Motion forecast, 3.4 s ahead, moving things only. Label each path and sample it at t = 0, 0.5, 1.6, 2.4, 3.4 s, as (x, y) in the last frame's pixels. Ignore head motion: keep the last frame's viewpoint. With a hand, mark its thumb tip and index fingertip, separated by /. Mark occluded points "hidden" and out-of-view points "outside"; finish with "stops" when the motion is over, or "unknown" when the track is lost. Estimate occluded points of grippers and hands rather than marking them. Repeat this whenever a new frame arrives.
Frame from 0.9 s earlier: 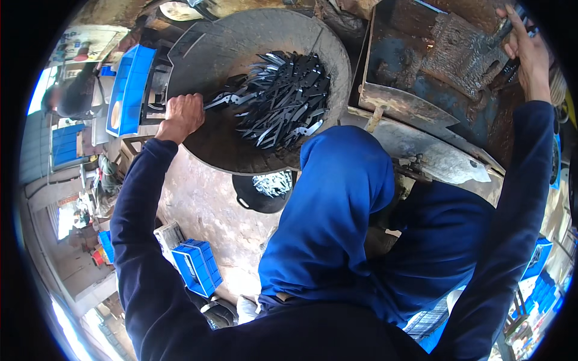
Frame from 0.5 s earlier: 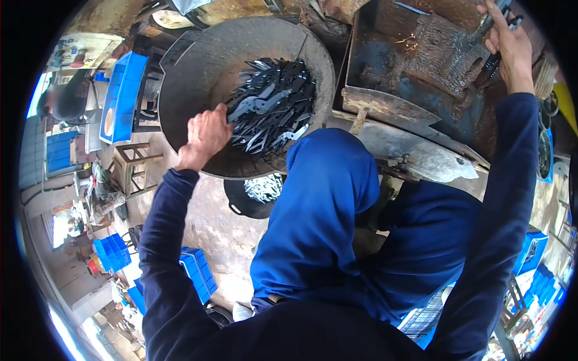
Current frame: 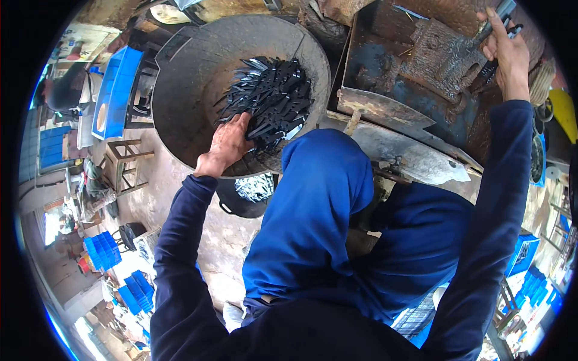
dark steel shear blade blank: hidden hidden (249, 70) (268, 61) outside
left hand: (247, 139)/(249, 118) (239, 140)/(246, 127) (247, 79)/(247, 81) (265, 68)/(262, 69) (486, 4)/(489, 18)

